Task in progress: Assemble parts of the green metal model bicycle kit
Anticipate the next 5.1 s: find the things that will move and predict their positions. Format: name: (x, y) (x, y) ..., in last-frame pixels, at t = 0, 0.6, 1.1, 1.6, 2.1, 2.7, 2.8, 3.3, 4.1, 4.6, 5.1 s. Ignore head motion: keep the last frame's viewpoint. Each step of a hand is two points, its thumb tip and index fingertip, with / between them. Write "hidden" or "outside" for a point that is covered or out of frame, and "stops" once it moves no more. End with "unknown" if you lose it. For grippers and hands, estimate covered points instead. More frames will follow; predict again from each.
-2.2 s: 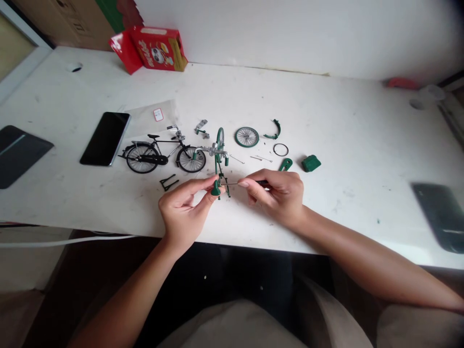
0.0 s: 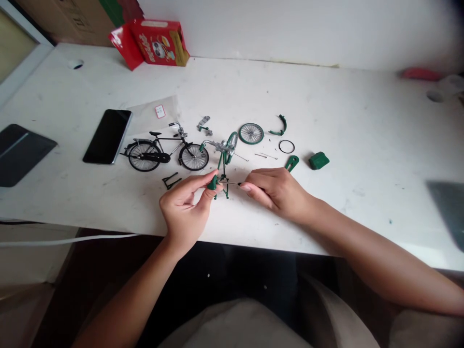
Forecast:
green model bicycle frame with front wheel: (223, 166) (221, 165) (222, 169) (221, 166) (221, 168) (221, 168) (220, 168) (216, 165) (233, 172) (237, 164) (243, 160)
small black-handled screwdriver: (246, 185) (245, 182) (245, 186) (247, 180) (246, 183) (248, 183) (246, 183) (243, 180) (285, 134) (296, 130) (325, 130)
left hand: (220, 186)/(215, 171) (218, 186)/(215, 172) (215, 188)/(222, 178) (220, 186)/(213, 167) (221, 189)/(216, 170) (221, 190)/(224, 175) (220, 190)/(224, 175) (220, 187)/(217, 168) (211, 186)/(205, 160) (217, 190)/(219, 176) (217, 192)/(206, 181)
right hand: (242, 188)/(251, 196) (242, 187)/(246, 190) (242, 181)/(253, 203) (243, 186)/(242, 186) (243, 188)/(243, 190) (244, 182)/(249, 200) (243, 179)/(251, 201) (243, 171)/(250, 198) (249, 163)/(276, 158) (259, 151)/(286, 152) (266, 160)/(291, 144)

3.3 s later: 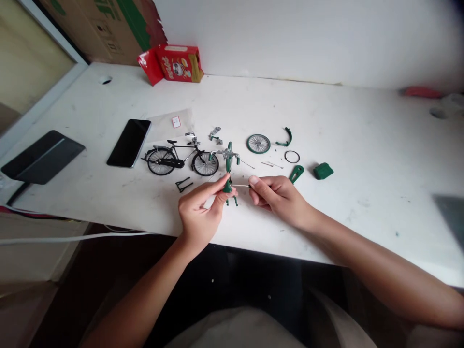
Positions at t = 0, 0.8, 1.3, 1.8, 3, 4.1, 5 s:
green model bicycle frame with front wheel: (228, 172) (243, 179) (247, 171) (253, 169) (246, 179) (227, 173) (230, 205)
small black-handled screwdriver: (252, 187) (292, 147) (302, 144) (328, 146) (319, 147) (302, 134) (304, 149)
left hand: (231, 192)/(229, 174) (224, 191)/(217, 167) (229, 195)/(230, 183) (229, 197)/(219, 187) (237, 201)/(223, 176) (213, 190)/(211, 183) (215, 223)/(213, 213)
right hand: (253, 178)/(258, 204) (259, 171)/(283, 168) (268, 161)/(292, 162) (275, 170)/(297, 156) (269, 178)/(291, 162) (312, 130)/(296, 146) (308, 172)/(292, 164)

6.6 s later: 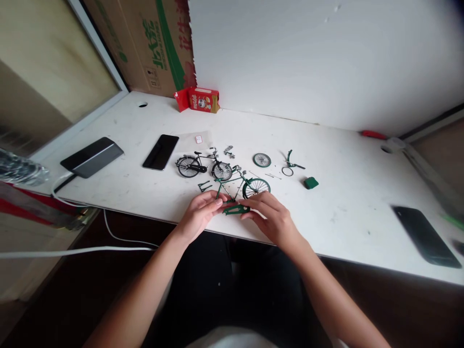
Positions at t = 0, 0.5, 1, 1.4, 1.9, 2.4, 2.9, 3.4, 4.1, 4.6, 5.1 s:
green model bicycle frame with front wheel: (239, 186) (239, 184) (236, 186) (236, 187) (235, 188) (237, 193) (238, 194) stops
green chain guard: (236, 209) (230, 205) (228, 209) (229, 212) (230, 215) (241, 211) (254, 206) (261, 228) (269, 222) (241, 215) (237, 213)
left hand: (224, 200)/(225, 200) (221, 199)/(226, 202) (221, 201)/(228, 201) (223, 201)/(225, 207) (229, 210)/(230, 208) (231, 217)/(226, 214) (231, 215)/(227, 215) (230, 216)/(228, 215) (229, 213)/(230, 214) (229, 215)/(229, 214) (225, 214)/(229, 214)
right hand: (245, 216)/(238, 201) (240, 209)/(237, 198) (239, 210)/(233, 200) (239, 212)/(231, 202) (241, 212)/(231, 204) (250, 212)/(244, 202) (257, 207)/(246, 203) (243, 221)/(251, 226) (268, 233)/(257, 218) (242, 225)/(243, 208) (238, 223)/(254, 192)

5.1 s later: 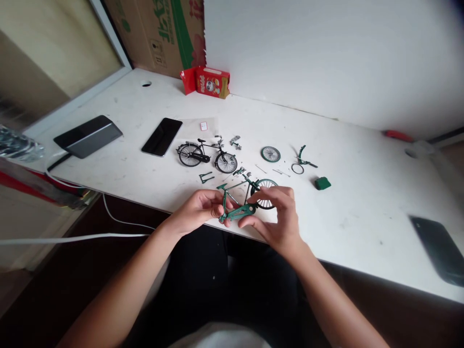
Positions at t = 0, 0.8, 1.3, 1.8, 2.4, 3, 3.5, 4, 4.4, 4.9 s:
green model bicycle frame with front wheel: (244, 191) (244, 189) (243, 191) (243, 190) (244, 191) (241, 186) (238, 178) stops
green chain guard: (241, 212) (235, 213) (233, 215) (233, 215) (231, 216) (230, 211) (228, 203) (228, 204) (230, 203) (232, 202)
left hand: (226, 210)/(230, 209) (226, 210)/(232, 208) (226, 209)/(231, 207) (227, 207)/(231, 207) (228, 209)/(231, 207) (225, 203)/(231, 203) (222, 192)/(230, 196) stops
right hand: (239, 220)/(262, 188) (235, 217)/(261, 196) (234, 220)/(238, 206) (234, 220)/(236, 208) (235, 221)/(233, 210) (236, 218)/(231, 203) (234, 209)/(229, 195) (235, 211)/(231, 195) (235, 209)/(233, 195) (234, 212)/(238, 183)

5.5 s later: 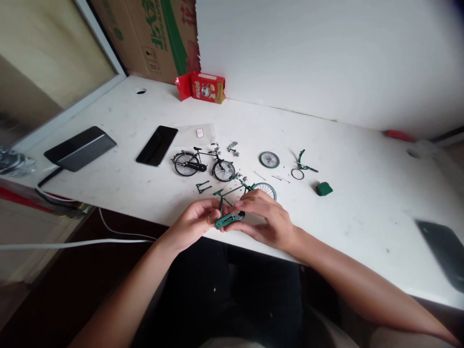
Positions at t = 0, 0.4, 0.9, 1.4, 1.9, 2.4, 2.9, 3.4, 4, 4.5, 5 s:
green model bicycle frame with front wheel: (239, 193) (239, 197) (239, 194) (239, 194) (240, 194) (238, 193) (238, 195) (161, 158) (144, 148) (159, 153) (161, 154)
green chain guard: (230, 220) (230, 224) (231, 220) (233, 219) (234, 218) (233, 215) (231, 212) (154, 177) (138, 170) (152, 173) (155, 172)
black model bicycle: (204, 164) (204, 164) (204, 164) (204, 164) (204, 164) (204, 164) (204, 164) (201, 163) (238, 128) (234, 147) (235, 154)
left hand: (221, 210)/(224, 217) (223, 215)/(224, 219) (222, 213)/(226, 216) (225, 221)/(227, 216) (226, 219)/(227, 216) (226, 217)/(227, 212) (225, 213)/(226, 209) (147, 180)/(149, 173) (127, 173)/(132, 166) (144, 176)/(146, 168) (148, 175)/(149, 168)
right hand: (232, 230)/(235, 206) (234, 235)/(238, 210) (233, 232)/(234, 209) (233, 230)/(232, 209) (232, 230)/(230, 209) (237, 239)/(248, 196) (302, 176)/(294, 162) (202, 170)/(203, 166) (249, 122)/(243, 134) (242, 148)/(232, 144) (244, 146)/(224, 147)

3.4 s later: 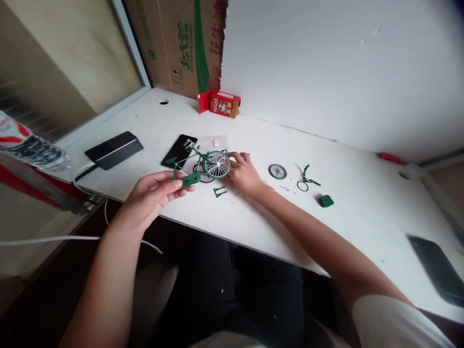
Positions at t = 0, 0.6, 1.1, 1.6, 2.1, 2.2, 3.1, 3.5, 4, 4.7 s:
green model bicycle frame with front wheel: (196, 164) (185, 155) (194, 160) (194, 161) (193, 161) (193, 161) (210, 169) (211, 165) (247, 175) (257, 191)
green chain guard: (189, 180) (178, 173) (188, 176) (189, 176) (188, 176) (189, 175) (203, 183) (206, 179) (240, 187) (253, 206)
black model bicycle: (220, 170) (258, 144) (254, 160) (253, 165) (253, 157) (251, 157) (241, 164) stops
left hand: (184, 182)/(184, 177) (172, 175)/(173, 170) (183, 178)/(182, 172) (184, 178)/(183, 172) (183, 177)/(183, 172) (182, 177)/(183, 172) (198, 184)/(197, 179) (203, 180)/(200, 176) (237, 186)/(233, 182) (246, 205)/(246, 200)
right hand: (220, 176)/(220, 173) (268, 140)/(261, 149) (262, 161)/(252, 157) (262, 159)/(244, 158) (258, 156)/(260, 160) (254, 158)/(260, 162) (251, 170)/(257, 173) (275, 169)/(278, 164) (273, 193)/(276, 181) (257, 213)/(258, 201)

